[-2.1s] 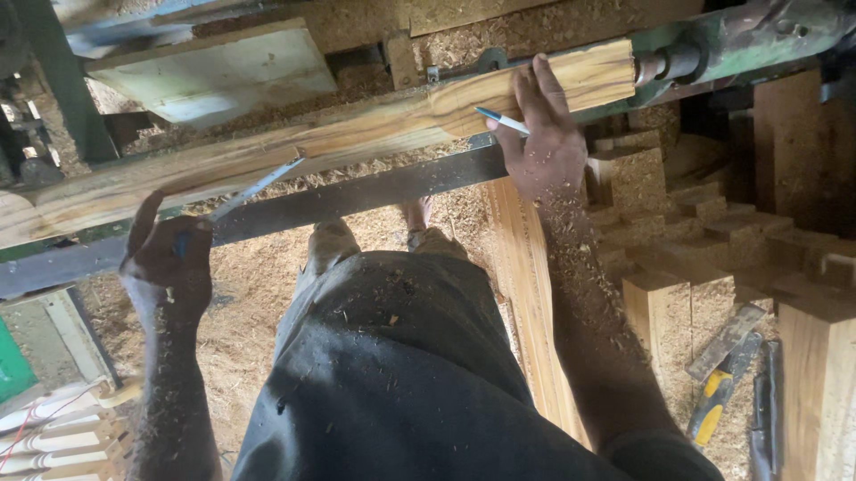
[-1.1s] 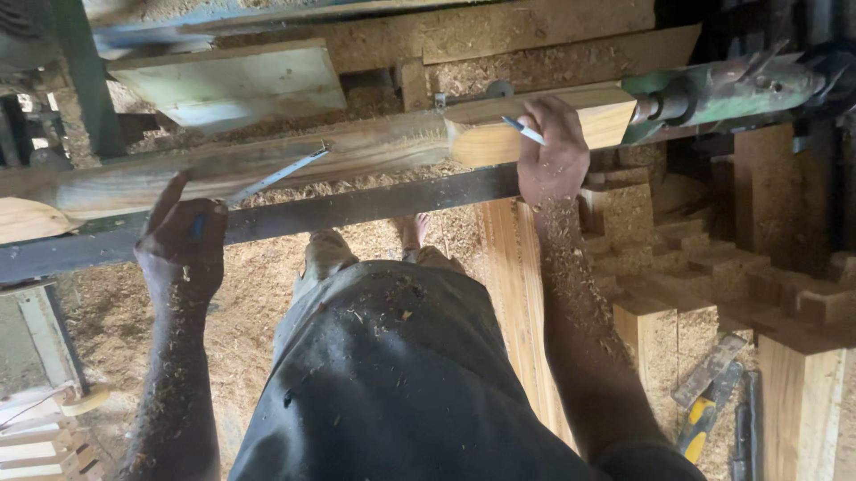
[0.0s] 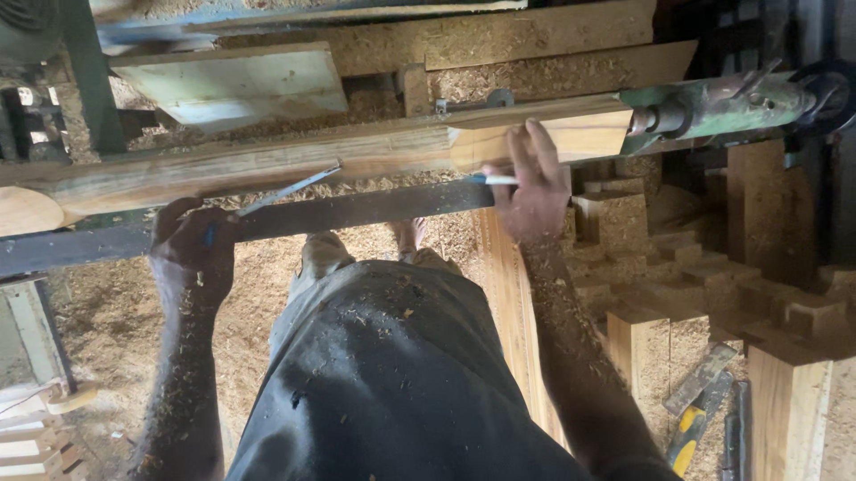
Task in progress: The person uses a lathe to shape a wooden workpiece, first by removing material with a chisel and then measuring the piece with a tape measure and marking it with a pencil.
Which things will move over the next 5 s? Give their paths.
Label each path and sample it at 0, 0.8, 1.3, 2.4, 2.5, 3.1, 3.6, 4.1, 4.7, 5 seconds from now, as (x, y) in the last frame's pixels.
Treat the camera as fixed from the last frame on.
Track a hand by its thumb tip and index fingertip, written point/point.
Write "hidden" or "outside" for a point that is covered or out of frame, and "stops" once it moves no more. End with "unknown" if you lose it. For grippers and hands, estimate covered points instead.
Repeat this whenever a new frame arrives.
partly turned wooden workpiece: (308, 158) (308, 155) (314, 159) (314, 172) (313, 179) (300, 180) stops
tape measure with white blade: (272, 198) (272, 197) (281, 197) (317, 231) (315, 235) (422, 161) (411, 152) (407, 152) (420, 145) (420, 144)
white pen with blue tip: (496, 179) (505, 149) (495, 133) (502, 198) (497, 202) (616, 140) (617, 120) (616, 124) (695, 120) (569, 170)
left hand: (230, 220)/(225, 216) (234, 219)/(225, 212) (233, 220)/(228, 215) (272, 243)/(267, 233) (277, 242)/(274, 235) (234, 187)/(237, 197) (207, 196)/(203, 195) stops
right hand: (485, 167)/(511, 133) (506, 135)/(505, 125) (499, 110)/(501, 103) (493, 177)/(506, 167) (487, 185)/(501, 177) (588, 141)/(591, 145) (618, 137)/(617, 129) (609, 132)/(618, 128) (657, 132)/(666, 123) (552, 182)/(583, 126)

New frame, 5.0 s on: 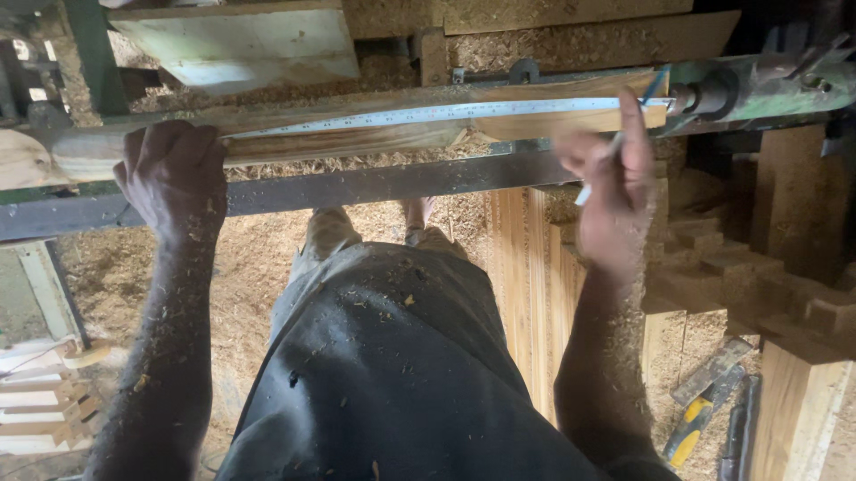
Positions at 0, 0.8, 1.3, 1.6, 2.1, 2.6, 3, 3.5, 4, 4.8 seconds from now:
white pen with blue tip: (618, 140) (512, 132) (507, 133) (506, 134) (507, 132) (511, 134) (508, 137) (512, 132) (490, 135) (488, 136)
right hand: (599, 153)/(638, 94) (475, 120)/(475, 111) (469, 124)/(471, 117) (469, 126)/(471, 118) (469, 127)/(471, 122) (471, 128)/(471, 123) (469, 127)/(471, 125) (469, 130)/(472, 124) (451, 128)/(454, 125) (448, 129)/(453, 127)

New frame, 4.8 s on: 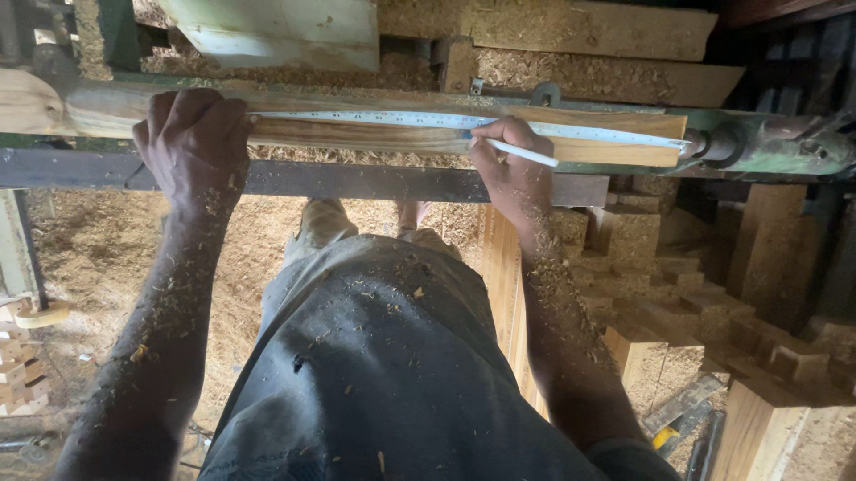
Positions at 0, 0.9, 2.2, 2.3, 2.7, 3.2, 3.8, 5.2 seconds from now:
tape measure with white blade: (455, 122) (452, 122) (434, 125) (412, 125) (347, 115) (338, 120) (318, 116) (263, 115)
white pen with blue tip: (512, 150) (499, 145) (523, 143) (533, 142) (562, 153) (549, 158) (527, 151) (228, 137)
left hand: (241, 120)/(240, 121) (237, 114)/(240, 119) (256, 129)/(262, 116) (221, 119)/(220, 117) outside outside outside outside
right hand: (476, 137)/(480, 136) (462, 130)/(466, 129) (484, 128)/(503, 125) (496, 131)/(511, 126) (533, 147)/(548, 141) (526, 151)/(538, 145) (519, 120)/(530, 108) (188, 123)/(184, 116)

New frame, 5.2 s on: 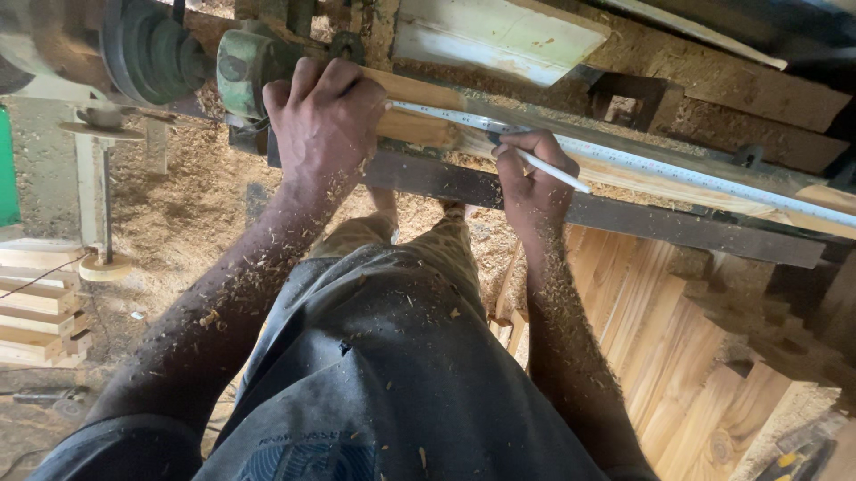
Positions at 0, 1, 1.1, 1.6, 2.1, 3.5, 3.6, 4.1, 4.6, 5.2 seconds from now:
tape measure with white blade: (615, 156) (627, 160) (627, 159) (625, 156) (634, 159) (658, 170) (681, 181) (640, 179) (664, 189) (626, 146)
white pen with blue tip: (542, 164) (556, 168) (556, 168) (561, 180) (575, 170) (487, 268) (487, 275) outside outside outside
left hand: (377, 105)/(373, 102) (373, 110)/(373, 104) (372, 110)/(373, 105) (373, 109)/(372, 106) (375, 110)/(373, 103) (376, 97)/(375, 97) (382, 101)/(383, 103) (365, 106)/(369, 105) (376, 104)/(378, 112) (365, 92)/(362, 89)
right hand: (508, 147)/(506, 140) (520, 147)/(521, 141) (519, 146)/(520, 139) (521, 157)/(522, 159) (539, 150)/(542, 143) (470, 247)/(467, 219) (466, 248)/(464, 243) outside outside (854, 215)/outside

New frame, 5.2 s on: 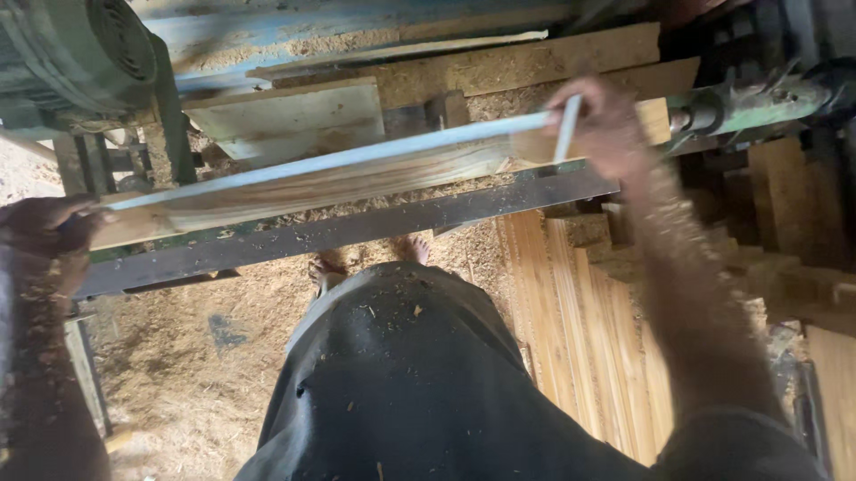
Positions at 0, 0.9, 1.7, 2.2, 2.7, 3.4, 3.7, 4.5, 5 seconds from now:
tape measure with white blade: (334, 160) (317, 174) (295, 174) (332, 179) (330, 178) (323, 183) (322, 184) (323, 187) (326, 189)
white pen with blue tip: (568, 124) (493, 163) (475, 173) (517, 157) (527, 148) (521, 155) (521, 156) (520, 159) (524, 163)
left hand: (106, 222)/(106, 220) (120, 210)/(124, 211) (113, 200)/(114, 207) (138, 218)/(135, 223) (143, 236)/(130, 228) (133, 236)/(126, 230) (130, 234)/(126, 229) (139, 234)/(136, 233) (138, 234)/(137, 237)
right hand: (546, 123)/(552, 114) (488, 153)/(485, 147) (485, 159)/(477, 149) (515, 147)/(511, 146) (522, 139)/(518, 140) (510, 143)/(511, 148) (509, 142)/(511, 148) (512, 145)/(511, 150) (518, 147)/(525, 140)

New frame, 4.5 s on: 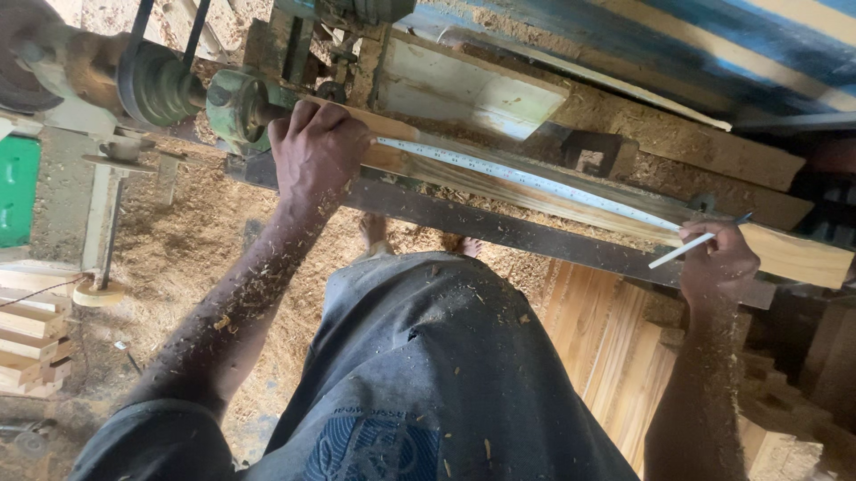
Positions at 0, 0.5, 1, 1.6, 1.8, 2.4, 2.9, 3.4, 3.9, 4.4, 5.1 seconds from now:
tape measure with white blade: (527, 179) (533, 182) (507, 184) (509, 182) stops
white pen with blue tip: (697, 242) (704, 248) (627, 231) (613, 235) (612, 235) (610, 231) (621, 236) (620, 231) (624, 230) (614, 228) (611, 230)
left hand: (363, 138)/(362, 135) (355, 136)/(354, 138) (337, 140)/(338, 142) (344, 151)/(342, 147) (343, 152)/(340, 146) (343, 148)/(338, 143) (345, 138)/(342, 136) (356, 131)/(346, 136) (340, 126)/(338, 133) (341, 143)/(339, 140) (341, 143)/(338, 141)
right hand: (695, 226)/(692, 231) (707, 232)/(716, 230) (597, 212)/(595, 205) (581, 211)/(589, 210) (581, 211)/(589, 211) (580, 209)/(589, 209) (584, 212)/(588, 211) (583, 207)/(592, 205) stops

